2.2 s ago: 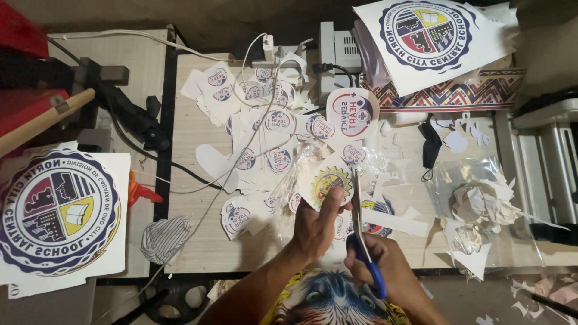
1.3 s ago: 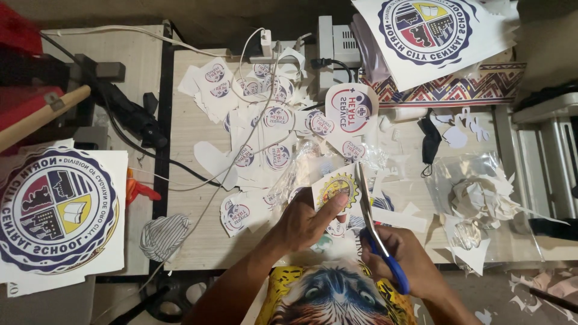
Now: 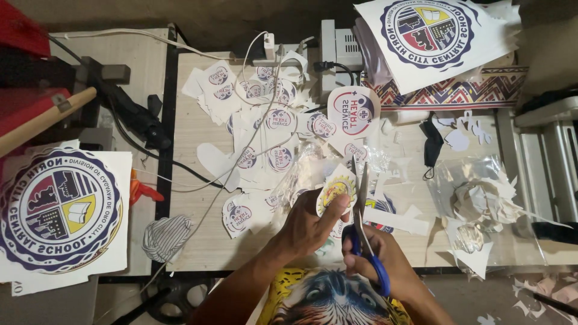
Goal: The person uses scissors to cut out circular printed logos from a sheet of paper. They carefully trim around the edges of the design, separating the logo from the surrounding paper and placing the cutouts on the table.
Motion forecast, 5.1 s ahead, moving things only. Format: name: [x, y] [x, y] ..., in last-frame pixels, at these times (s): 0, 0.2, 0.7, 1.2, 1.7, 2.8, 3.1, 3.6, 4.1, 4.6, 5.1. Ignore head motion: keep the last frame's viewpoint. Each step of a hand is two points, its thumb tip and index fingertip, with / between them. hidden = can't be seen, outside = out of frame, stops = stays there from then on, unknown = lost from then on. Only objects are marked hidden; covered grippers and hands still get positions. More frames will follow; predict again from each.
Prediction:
blue-handled scissors: [359, 219] [361, 219] [375, 233] [386, 234] [358, 234] [380, 238] [384, 240] [392, 210] [390, 202] [389, 206] [378, 214]
yellow gear logo paper: [335, 197] [336, 196] [334, 196] [332, 201] [331, 191] [334, 204] [333, 208] [350, 226] [346, 226] [345, 225] [339, 231]
left hand: [342, 194]/[341, 208] [343, 196]/[343, 210] [340, 200]/[338, 218] [339, 206]/[338, 218] [334, 188]/[341, 199] [331, 223]/[347, 212] [334, 222]/[344, 215] [360, 232]/[361, 232] [328, 220]/[332, 223] [329, 221]/[332, 223] [327, 228]/[325, 229]
right hand: [344, 259]/[348, 251] [348, 258]/[349, 248] [367, 261]/[366, 256] [386, 267]/[402, 267] [346, 266]/[353, 264] [381, 274]/[389, 271] [386, 274]/[403, 274] [363, 239]/[368, 229] [364, 228]/[368, 221] [362, 226]/[367, 219] [355, 233]/[361, 227]

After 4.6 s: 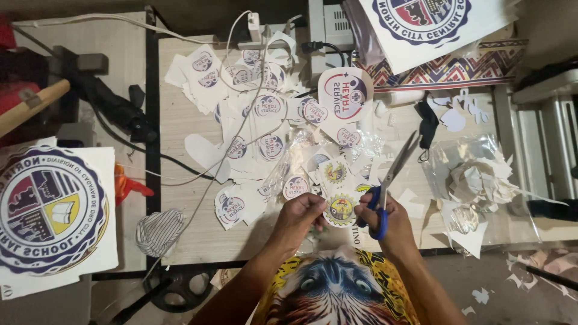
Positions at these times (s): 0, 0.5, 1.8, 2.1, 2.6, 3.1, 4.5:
blue-handled scissors: [385, 188] [374, 196] [361, 186] [370, 183] [375, 189] [408, 209] [344, 206]
yellow gear logo paper: [340, 209] [335, 215] [304, 182] [335, 201] [340, 204] [369, 222] [276, 186]
left hand: [324, 206]/[327, 208] [322, 213]/[320, 214] [289, 186]/[290, 184] [322, 201]/[321, 199] [327, 207]/[325, 206] [356, 223]/[354, 222] [267, 195]/[268, 193]
right hand: [357, 210]/[363, 202] [351, 216]/[357, 210] [342, 205]/[347, 202] [348, 202]/[355, 198] [353, 209]/[359, 202] [389, 226]/[392, 220] [327, 225]/[334, 221]

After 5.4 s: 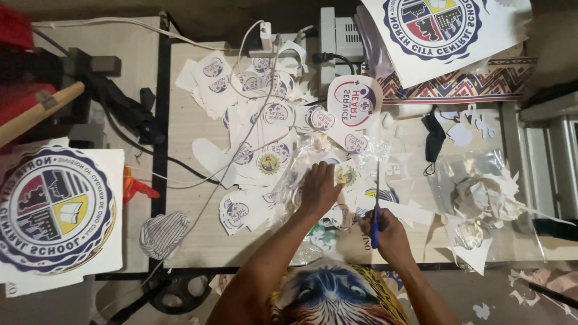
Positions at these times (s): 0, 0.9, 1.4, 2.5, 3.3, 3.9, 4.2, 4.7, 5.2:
blue-handled scissors: [377, 204] [395, 177] [400, 189] [423, 200] [419, 172] [419, 170] [404, 175] [386, 176] [358, 202]
yellow gear logo paper: [346, 176] [354, 191] [357, 194] [387, 212] [378, 185] [378, 180] [362, 192] [320, 170] [336, 173]
left hand: [342, 188]/[336, 172] [343, 190]/[344, 189] [341, 195]/[343, 194] [344, 200]/[340, 193] [354, 196]/[353, 185] [339, 185]/[336, 172] [344, 189]/[346, 181] [331, 179]/[334, 183] [344, 178]/[345, 174]
right hand: [362, 223]/[368, 221] [374, 191]/[382, 189] [379, 203]/[385, 200] [404, 213]/[409, 213] [397, 186]/[404, 183] [394, 182]/[400, 179] [380, 191]/[385, 188] [364, 207]/[367, 195] [343, 244]/[345, 226]

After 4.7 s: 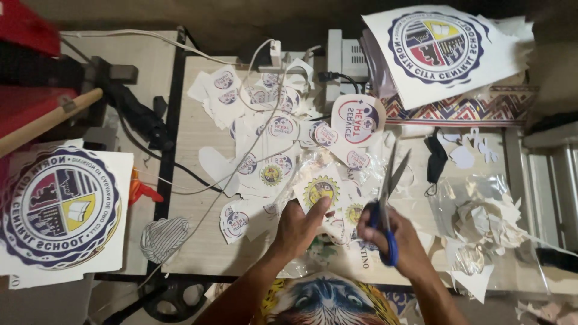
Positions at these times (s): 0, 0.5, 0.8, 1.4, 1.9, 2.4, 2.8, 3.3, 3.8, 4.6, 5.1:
blue-handled scissors: [383, 204] [354, 228] [355, 229] [361, 234] [374, 239] [376, 238] [358, 236] [364, 224] [371, 233] [390, 242] [357, 235]
yellow gear logo paper: [321, 193] [334, 199] [335, 201] [335, 201] [336, 200] [335, 194] [331, 189] [344, 202] [341, 202] [337, 207] [331, 191]
left hand: [329, 203]/[333, 207] [340, 205]/[341, 201] [341, 205]/[343, 203] [341, 207]/[342, 201] [339, 209]/[341, 202] [337, 216]/[340, 207] [327, 191]/[334, 190] [341, 205]/[344, 201] [338, 204]/[341, 203] [332, 211]/[335, 217] [333, 193]/[340, 203]
right hand: [360, 233]/[364, 221] [337, 268]/[340, 251] [338, 266]/[342, 255] [349, 264]/[354, 262] [365, 267]/[373, 268] [367, 266]/[371, 268] [343, 271]/[351, 268] [349, 265]/[352, 254] [364, 266]/[368, 265] [388, 273]/[401, 274] [343, 268]/[350, 265]

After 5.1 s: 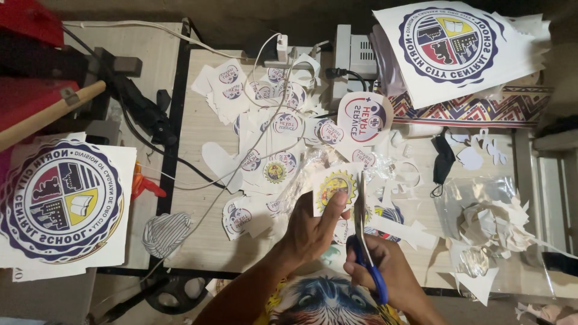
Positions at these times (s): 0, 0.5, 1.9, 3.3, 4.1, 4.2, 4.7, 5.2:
blue-handled scissors: [361, 235] [367, 227] [362, 229] [397, 241] [364, 231] [365, 231] [375, 241] [382, 247]
yellow gear logo paper: [338, 190] [345, 200] [339, 189] [342, 209] [340, 207] [340, 207] [340, 209] [338, 213]
left hand: [340, 192]/[345, 202] [348, 202]/[350, 209] [342, 190]/[348, 200] [344, 213]/[340, 227] [345, 204]/[344, 216] [346, 206]/[346, 218] [344, 210]/[342, 227] [334, 231]/[348, 218]
right hand: [345, 267]/[353, 264] [355, 265]/[358, 261] [346, 265]/[352, 263] [400, 273]/[416, 274] [352, 273]/[359, 267] [354, 272]/[359, 266] [370, 274]/[374, 273] [383, 283]/[385, 279]

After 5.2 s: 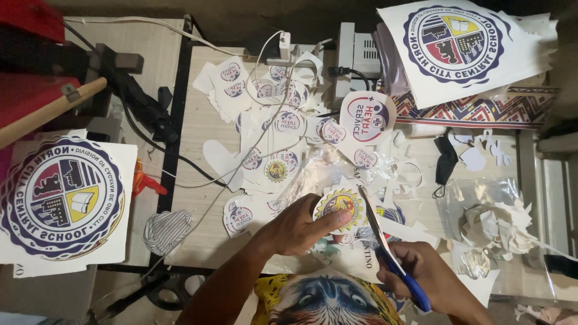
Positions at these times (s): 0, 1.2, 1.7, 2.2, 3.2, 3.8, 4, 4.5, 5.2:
blue-handled scissors: [384, 246] [383, 238] [386, 240] [395, 233] [377, 209] [390, 214] [393, 218] [398, 210] [379, 212]
yellow gear logo paper: [340, 211] [343, 219] [339, 220] [335, 220] [272, 169] stops
yellow gear logo paper: hidden [341, 194] [341, 194] [341, 194] [341, 194] [341, 194] [346, 196] [360, 201] [332, 196]
left hand: [337, 229]/[351, 217] [351, 225]/[346, 235] [348, 228]/[349, 234] [345, 230]/[346, 234] [267, 174]/[266, 173] [350, 217]/[348, 206] [356, 219]/[355, 202] [352, 211]/[346, 210] [342, 202]/[343, 199]
right hand: [385, 282]/[387, 278] [381, 278]/[386, 271] [388, 277]/[400, 275] [392, 269]/[400, 267] [360, 228]/[364, 225] [375, 229]/[379, 231] [376, 232]/[381, 234] [376, 222]/[378, 223] [358, 236]/[363, 231]

